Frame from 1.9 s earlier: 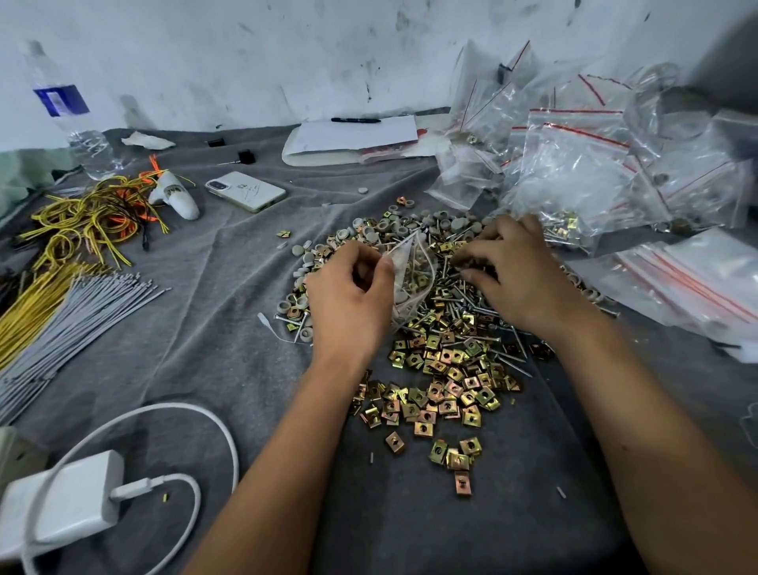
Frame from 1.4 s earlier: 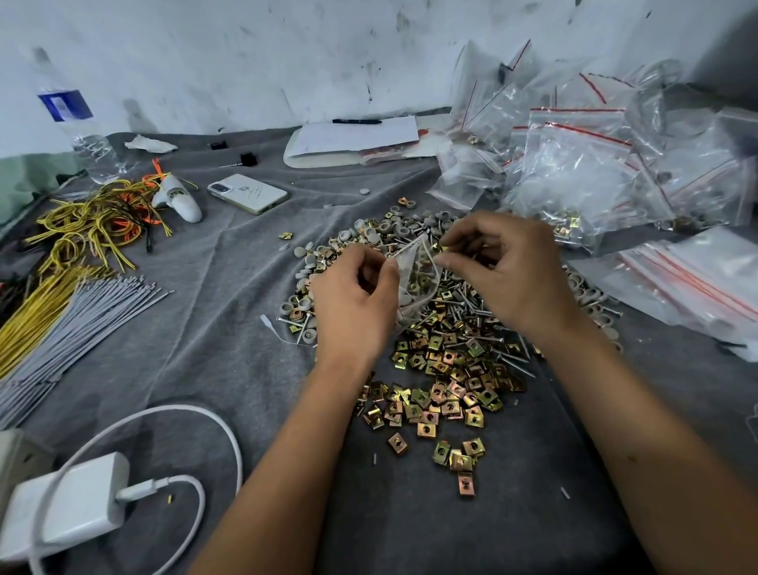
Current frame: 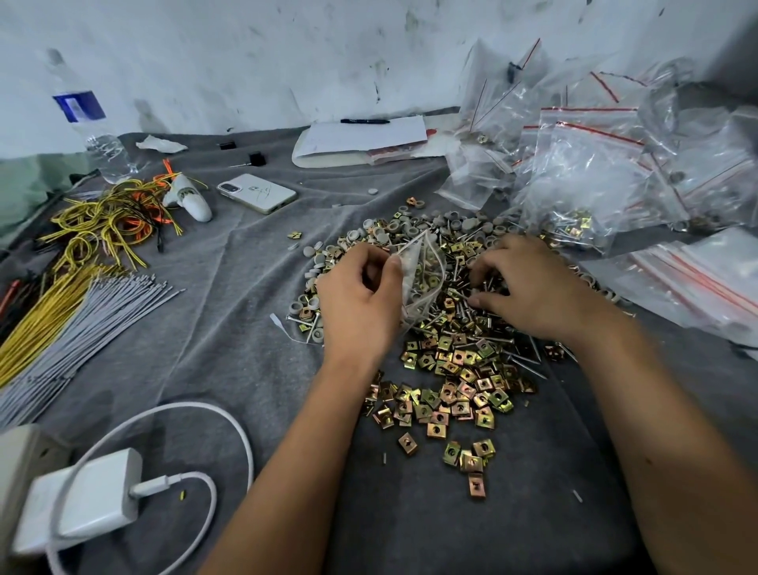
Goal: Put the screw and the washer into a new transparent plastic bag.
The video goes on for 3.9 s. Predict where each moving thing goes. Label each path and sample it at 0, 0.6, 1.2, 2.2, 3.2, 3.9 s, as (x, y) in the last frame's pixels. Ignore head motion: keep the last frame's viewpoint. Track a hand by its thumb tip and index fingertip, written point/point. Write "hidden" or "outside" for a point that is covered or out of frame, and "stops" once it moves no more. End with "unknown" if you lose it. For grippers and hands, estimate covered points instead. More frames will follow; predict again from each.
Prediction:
clear zip bag with red seal, filled with screws and washers: (418, 279) (417, 282) (335, 267) (290, 268) (277, 267) (319, 282)
left hand: (392, 257)/(397, 272) (398, 258)/(404, 271) (301, 243)/(312, 250) (252, 262)/(267, 274) (243, 267)/(257, 274) (267, 263)/(263, 243)
right hand: (464, 299)/(471, 285) (426, 284)/(425, 260) (401, 334)/(399, 319) (385, 320)/(375, 312) (350, 309)/(345, 309) (347, 320)/(354, 285)

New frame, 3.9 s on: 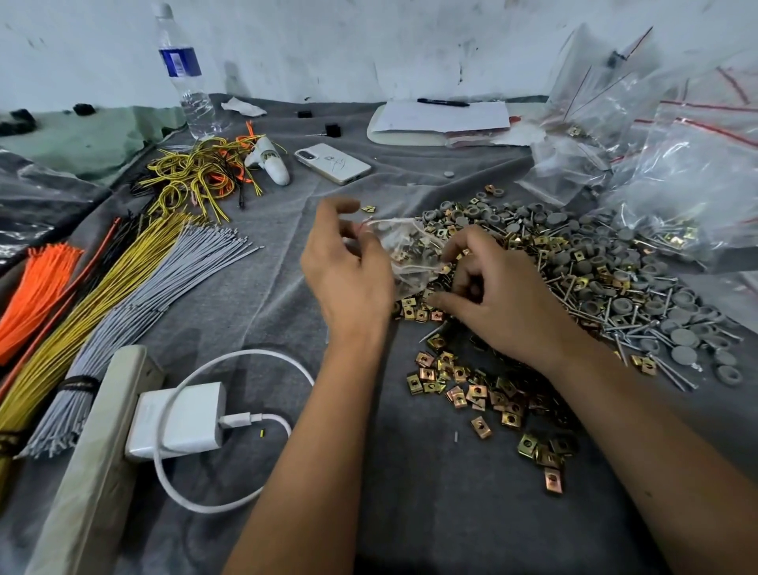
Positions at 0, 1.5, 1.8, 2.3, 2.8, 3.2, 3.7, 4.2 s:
clear zip bag with red seal, filled with screws and washers: (405, 255) (437, 253) (434, 255) (389, 246) (402, 248) (421, 251) (403, 250) (405, 250)
left hand: (358, 229)/(358, 208) (425, 245)/(424, 245) (412, 247)/(418, 243) (357, 234)/(362, 228) (370, 235)/(376, 232) (396, 239)/(404, 238) (371, 238)/(376, 236) (376, 238)/(380, 237)
right hand: (428, 297)/(442, 262) (452, 264)/(452, 250) (455, 280)/(445, 264) (425, 294)/(441, 277) (449, 278)/(448, 264) (449, 271)/(445, 245) (440, 305)/(444, 289) (433, 296)/(437, 291)

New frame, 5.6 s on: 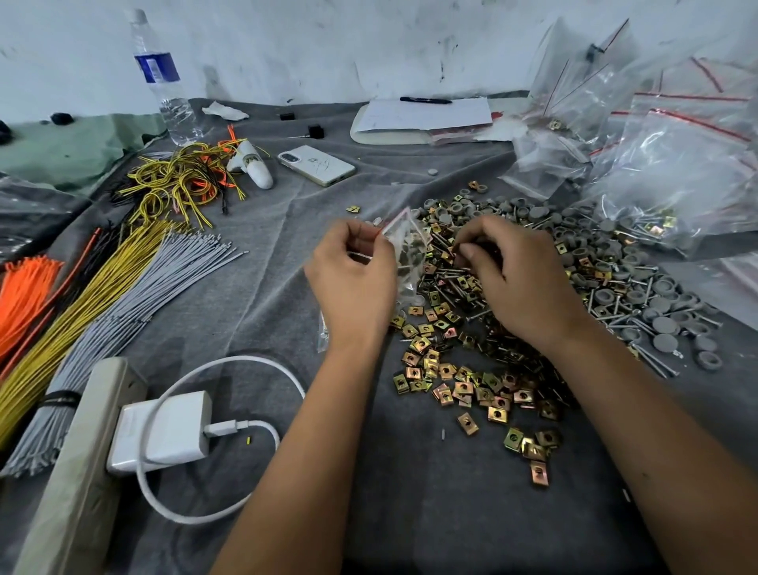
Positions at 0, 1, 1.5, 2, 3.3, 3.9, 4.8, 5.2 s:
clear zip bag with red seal, filled with screws and washers: (405, 253) (402, 252) (403, 252) (405, 251) (399, 249) (393, 253) (439, 258) (455, 264)
left hand: (377, 240)/(384, 239) (373, 240)/(379, 238) (376, 241)/(380, 238) (375, 241)/(381, 239) (370, 240)/(375, 237) (365, 241)/(370, 237) (432, 222)/(432, 223) (419, 201)/(434, 213)
right hand: (467, 245)/(457, 242) (453, 276)/(461, 263) (452, 281)/(465, 260) (470, 236)/(464, 237) (420, 294)/(423, 281) (426, 289)/(428, 280) (486, 210)/(466, 198) (483, 264)/(487, 268)

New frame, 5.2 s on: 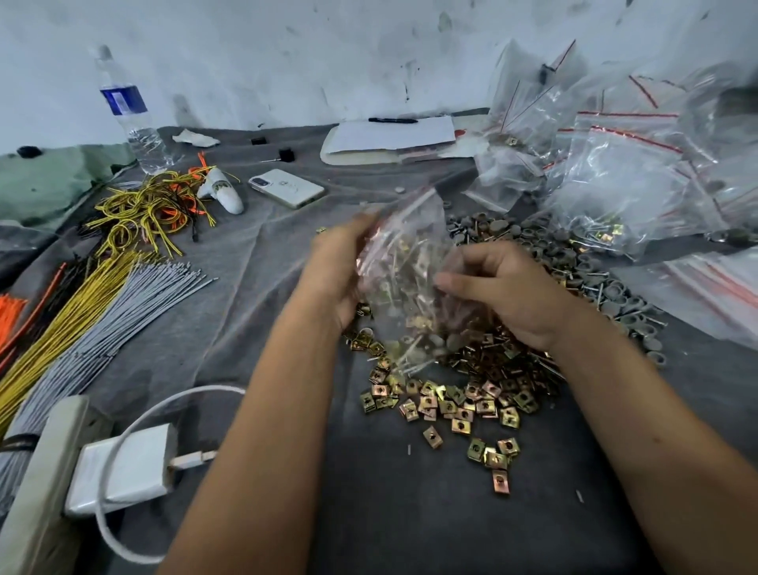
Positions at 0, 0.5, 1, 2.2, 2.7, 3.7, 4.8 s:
clear zip bag with red seal, filled with screws and washers: (415, 282) (434, 263) (433, 271) (443, 305) (439, 307) (436, 305) (448, 296)
left hand: (378, 223)/(393, 234) (380, 239)/(372, 243) (359, 226)/(362, 221) (433, 246)/(431, 250) (434, 256)/(432, 254) (421, 252)/(420, 253) (403, 248)/(399, 243)
right hand: (438, 282)/(442, 286) (454, 255)/(458, 263) (460, 239)/(455, 248) (453, 239)/(456, 235) (446, 249)/(449, 248) (457, 242)/(458, 237) (491, 227)/(489, 223)

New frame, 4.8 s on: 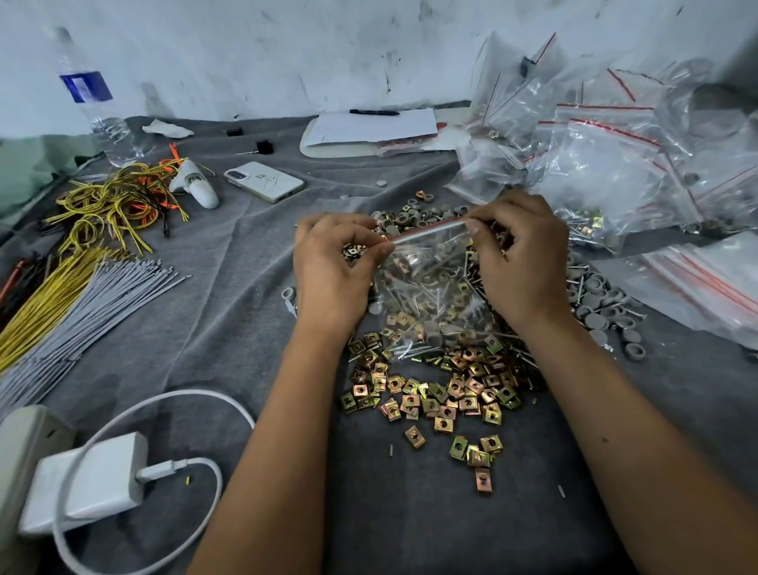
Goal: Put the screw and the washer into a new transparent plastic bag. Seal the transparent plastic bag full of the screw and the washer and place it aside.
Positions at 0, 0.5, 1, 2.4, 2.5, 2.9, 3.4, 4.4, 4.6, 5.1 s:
clear zip bag with red seal, filled with screws and washers: (431, 290) (427, 295) (427, 297) (421, 310) (421, 308) (429, 300) (434, 288) (621, 138) (616, 126) (612, 177)
empty clear zip bag with red seal: (713, 280) (713, 280) (713, 280) (713, 280) (713, 280) (713, 280) (713, 280) (713, 280) (753, 299) outside
left hand: (384, 242)/(381, 237) (391, 247)/(382, 239) (395, 249)/(389, 253) (421, 244)/(414, 253) (425, 244)/(415, 248) (384, 243)/(375, 259) (376, 239)/(370, 254) (652, 207)/(641, 169) (653, 197)/(633, 157) (671, 280)/(651, 235)
right hand: (474, 220)/(471, 216) (460, 227)/(460, 222) (454, 230)/(452, 224) (421, 262)/(429, 259) (420, 259)/(428, 254) (441, 236)/(444, 231) (459, 222)/(457, 223) (727, 235)/(750, 246) (714, 286)/(744, 273) outside

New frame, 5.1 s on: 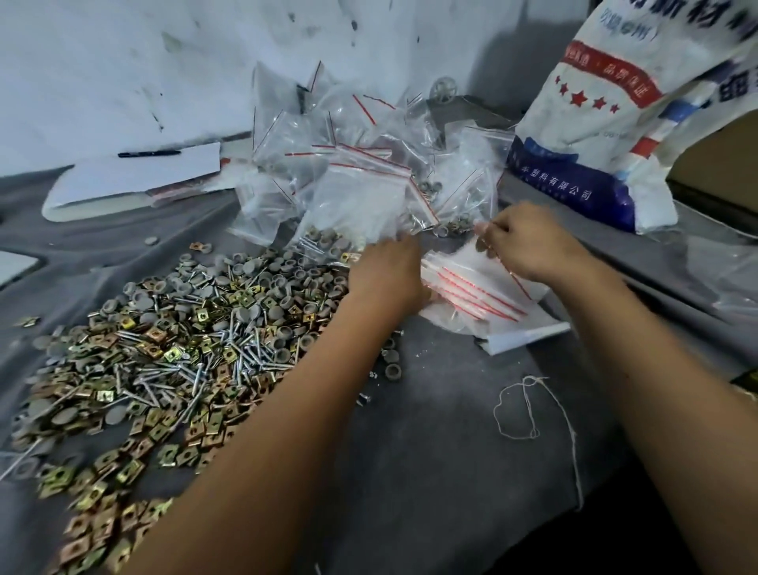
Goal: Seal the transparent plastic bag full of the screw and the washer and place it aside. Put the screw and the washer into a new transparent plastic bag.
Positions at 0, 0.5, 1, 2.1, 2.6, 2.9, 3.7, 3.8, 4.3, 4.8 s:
empty clear zip bag with red seal: (497, 270) (305, 257) (112, 382) (163, 345) (184, 354) (185, 371) (163, 362) (145, 369) (179, 389) (156, 409)
left hand: (427, 287)/(406, 249) (240, 205)/(273, 204) outside (170, 347)/(185, 359) (170, 349)/(168, 353) (191, 365)/(183, 357) (162, 352)/(171, 362) (159, 354)/(159, 363) (129, 344)/(124, 354) (148, 375)/(127, 365)
right hand: (482, 223)/(481, 253) (247, 198)/(270, 227) (169, 328)/(191, 349) (171, 306)/(171, 338) (157, 318)/(145, 346) (155, 336)/(160, 353) (144, 354)/(145, 346) (130, 391)/(125, 360) (172, 359)/(169, 358) (138, 389)/(169, 388)

